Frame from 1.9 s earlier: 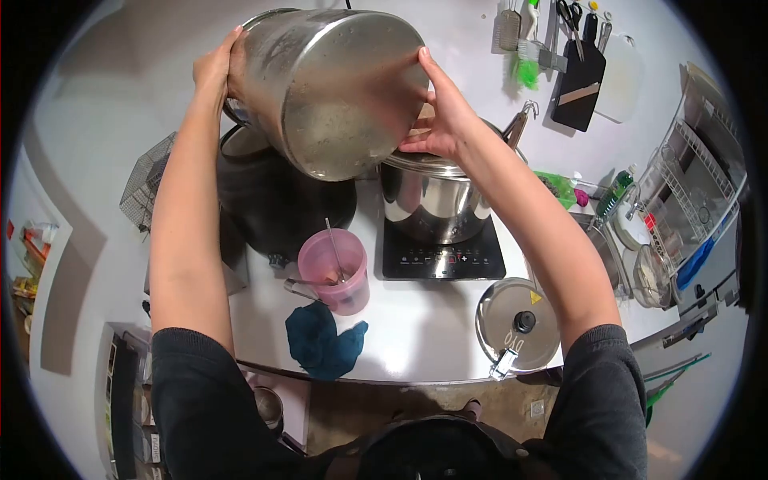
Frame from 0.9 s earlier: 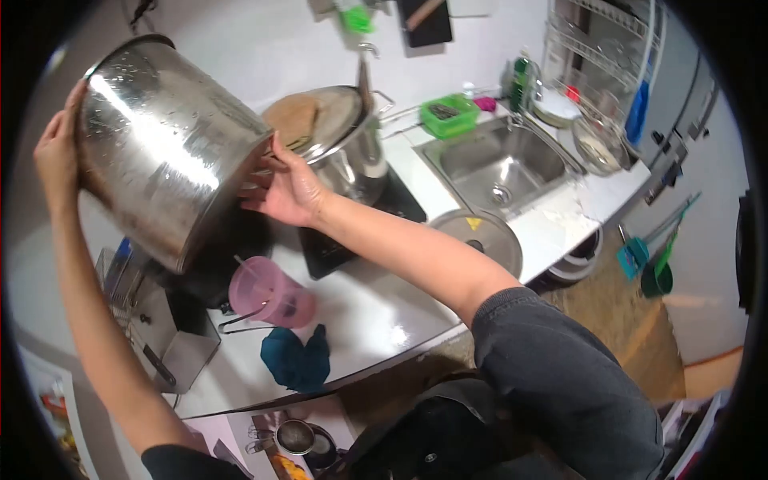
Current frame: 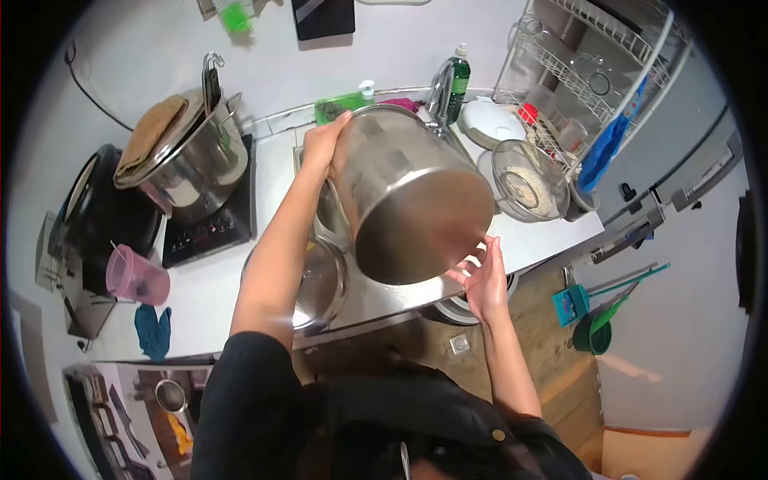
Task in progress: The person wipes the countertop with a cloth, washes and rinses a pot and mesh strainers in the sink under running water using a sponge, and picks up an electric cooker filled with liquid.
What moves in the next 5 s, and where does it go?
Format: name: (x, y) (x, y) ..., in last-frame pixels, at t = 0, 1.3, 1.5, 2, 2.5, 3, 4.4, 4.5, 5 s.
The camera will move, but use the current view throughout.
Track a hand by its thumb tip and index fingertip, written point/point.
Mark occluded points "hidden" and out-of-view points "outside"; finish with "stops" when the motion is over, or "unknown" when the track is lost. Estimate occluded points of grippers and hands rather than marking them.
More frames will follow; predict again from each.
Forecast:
stainless steel inner pot: (408, 194) (42, 198) (27, 193) (53, 179) (64, 190) (69, 190) (78, 186) stops
steel lid with black knob: (307, 283) (276, 282) (274, 281) (249, 280) (249, 280) (249, 280) (294, 282) (294, 280) (310, 277)
right hand: (498, 238)/(473, 232) (277, 303)/(260, 278) (266, 304)/(259, 287) (249, 315)/(249, 292) (242, 313)/(244, 296) (233, 300)/(233, 285) (506, 335)/(509, 325) (525, 296)/(530, 284) (522, 194)/(514, 184)

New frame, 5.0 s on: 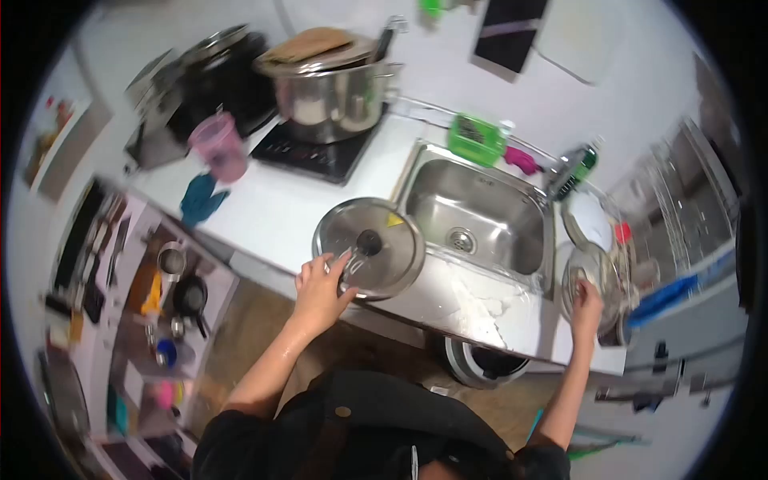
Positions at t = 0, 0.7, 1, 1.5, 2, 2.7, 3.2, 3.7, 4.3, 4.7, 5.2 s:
steel lid with black knob: (368, 246) (389, 234) stops
large mesh strainer bowl: (593, 288) (587, 288) (569, 262) (498, 234) (475, 232) stops
small long-handled mesh strainer: (588, 292) (592, 299) (571, 273) (495, 213) (487, 213) (463, 243) stops
magenta cloth: (521, 160) (521, 160) (521, 160) (521, 160) (521, 160) (521, 160) (521, 160) (537, 165) (534, 238) (537, 214) (526, 213)
left hand: (353, 289)/(347, 255) (491, 365)/(502, 344) (503, 381)/(505, 337) (462, 251)/(468, 271) (469, 245)/(475, 268) (460, 221)/(443, 227) (521, 217)/(527, 221) (525, 159)/(526, 156) (536, 219)/(537, 220) (533, 179)/(529, 186) (521, 212)/(519, 212)
right hand: (581, 292)/(580, 280) (591, 340)/(592, 334) (577, 339)/(579, 332) (516, 269)/(514, 263) (531, 202)/(534, 200) (577, 320)/(593, 314) (539, 243)/(554, 234) (508, 190)/(505, 203) (573, 284)/(581, 276) (543, 181)/(533, 189) (538, 170)/(531, 175)

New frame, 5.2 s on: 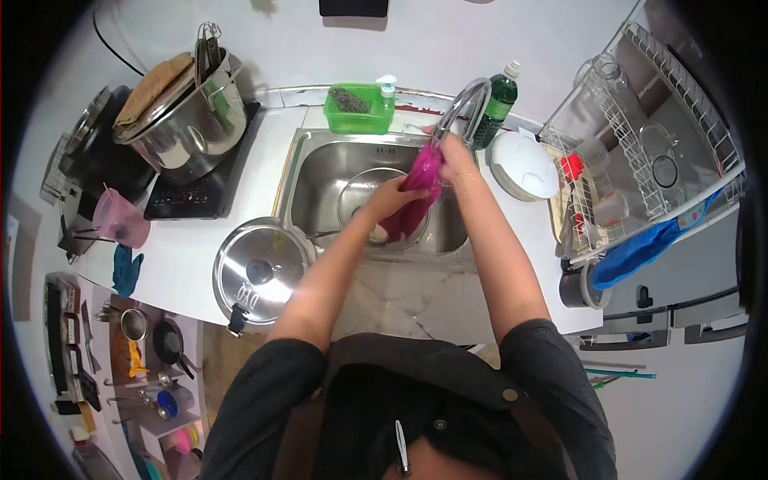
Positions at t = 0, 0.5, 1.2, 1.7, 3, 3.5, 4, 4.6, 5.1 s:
large mesh strainer bowl: (378, 206) (378, 206) (378, 206) (378, 206) (381, 198) (390, 209) (393, 218) stops
small long-handled mesh strainer: (376, 233) (376, 233) (376, 233) (376, 233) (378, 115) (364, 136) (421, 181) (408, 189) (402, 189)
magenta cloth: (415, 192) (428, 174) (412, 179) (395, 169) (282, 124) stops
steel wool scrubber: (349, 101) (349, 101) (349, 101) (349, 101) (349, 101) (349, 101) (349, 101) (357, 102) (343, 200)
left hand: (420, 184)/(421, 183) (419, 169)/(420, 147) (404, 151)/(416, 157) (398, 161)/(391, 163) (315, 134)/(322, 127) (288, 163)/(293, 156) (407, 232)/(409, 223) (343, 90)/(349, 84) (380, 101)/(368, 88)
right hand: (431, 127)/(424, 135) (453, 160)/(433, 156) (418, 155)/(413, 158) (390, 153)/(379, 159) (421, 162)/(420, 180) (439, 194)/(440, 208) (414, 202)/(404, 210) (420, 212)/(411, 214) (411, 211)/(404, 214)

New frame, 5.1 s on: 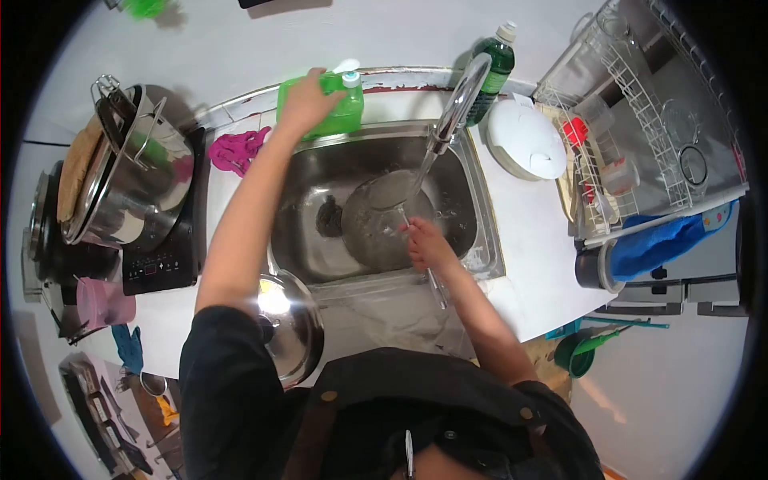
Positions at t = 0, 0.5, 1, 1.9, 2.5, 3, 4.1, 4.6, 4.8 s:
small long-handled mesh strainer: (391, 191) (390, 193) (396, 194) (393, 192) (414, 195) (412, 231) (401, 236) (418, 210) (412, 210)
green soap dispenser tray with white pump: (329, 98) (343, 70) (316, 66) (400, 100) stops
yellow and green sponge: hidden hidden hidden hidden (430, 194) (414, 190) (385, 208) (394, 205) (387, 199)
left hand: (343, 95)/(324, 81) (364, 38)/(357, 38) (272, 43)/(284, 38) (354, 83)/(341, 76) (431, 197)/(426, 177) (409, 186)/(402, 181) (351, 195)/(386, 194) (397, 174)/(394, 187) (381, 169)/(383, 177)
right hand: (409, 226)/(401, 231) (405, 231)/(397, 236) (409, 232)/(401, 235) (409, 233)/(402, 237) (428, 231)/(426, 239) (430, 264)/(432, 271) (430, 268)/(438, 274) (441, 256)/(435, 259) (439, 254)/(428, 254)

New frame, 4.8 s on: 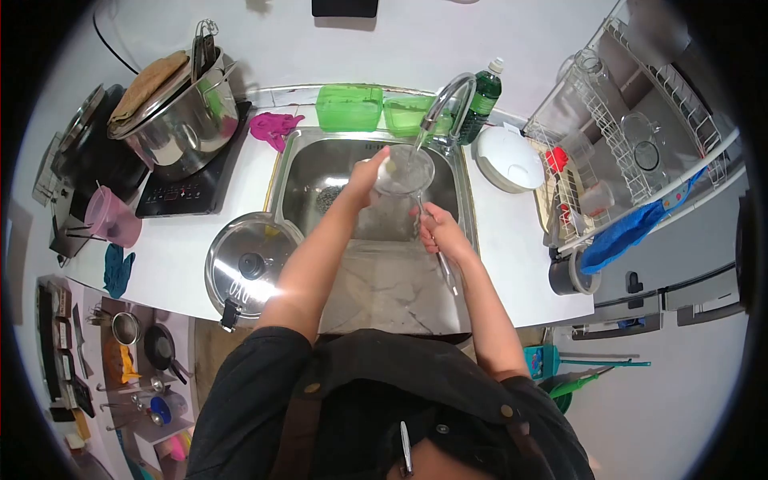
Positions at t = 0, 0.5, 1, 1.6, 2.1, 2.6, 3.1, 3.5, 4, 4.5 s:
small long-handled mesh strainer: (403, 170) (398, 168) (410, 181) (393, 190) (386, 166) (394, 161) (398, 176) (400, 177) (404, 190) (398, 187)
yellow and green sponge: (386, 178) (378, 166) (431, 195) (395, 164) (376, 169) (390, 154) (419, 187) (391, 167) (424, 169) (420, 161)
left hand: (386, 149)/(387, 163) (381, 149)/(385, 163) (424, 193)/(427, 186) (395, 160)/(391, 155) (386, 170)/(379, 168) (394, 161)/(391, 148) (412, 191)/(416, 183) (386, 175)/(388, 167) (430, 156)/(433, 151) (428, 156)/(410, 161)
right hand: (421, 216)/(412, 216) (413, 216)/(409, 226) (420, 212)/(414, 217) (405, 219)/(404, 227) (397, 205)/(390, 204) (410, 206)/(405, 189) (413, 228)/(407, 216) (412, 227)/(406, 217) (416, 228)/(406, 225) (411, 227)/(401, 222)

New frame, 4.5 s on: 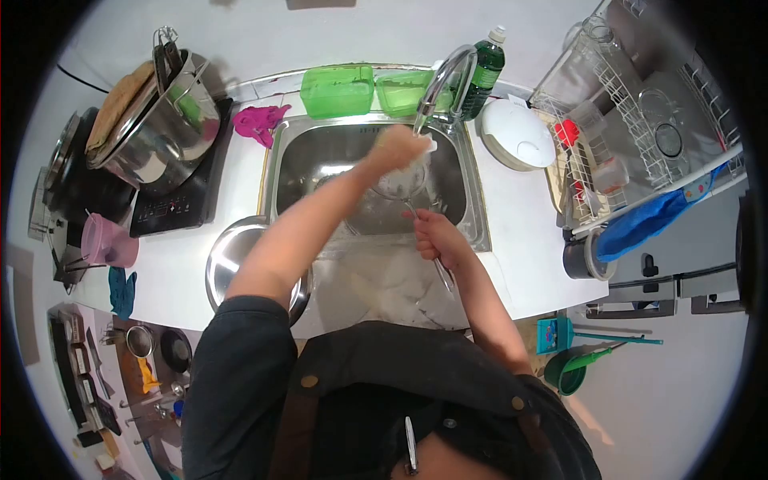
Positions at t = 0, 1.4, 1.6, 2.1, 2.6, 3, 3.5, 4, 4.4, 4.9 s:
large mesh strainer bowl: (384, 208) (384, 208) (384, 208) (384, 208) (384, 208) (384, 208) (391, 199) (393, 167) (397, 168) (406, 180)
small long-handled mesh strainer: (398, 175) (419, 179) (388, 153) (408, 165) (416, 191) (488, 220) (480, 215) stops
yellow and green sponge: (420, 143) (324, 81) (324, 81) (324, 81) (324, 81) (324, 81) (324, 81) (324, 81) (331, 77) (420, 138)
left hand: (428, 140)/(409, 146) (423, 163)/(425, 162) (389, 137)/(393, 140) (427, 172)/(434, 165) (408, 154)/(413, 152) (416, 161)/(414, 169) (353, 178)/(354, 191) (433, 161)/(419, 152) (321, 78)/(313, 69) (417, 147)/(418, 125)
right hand: (415, 220)/(404, 215) (424, 124)/(417, 135) (434, 140)/(429, 147) (424, 141)/(429, 144) (437, 141)/(430, 143) (546, 204)/(537, 200) (534, 252)/(532, 278) (438, 165)/(437, 165) (406, 141)/(408, 158) (448, 145)/(434, 161)

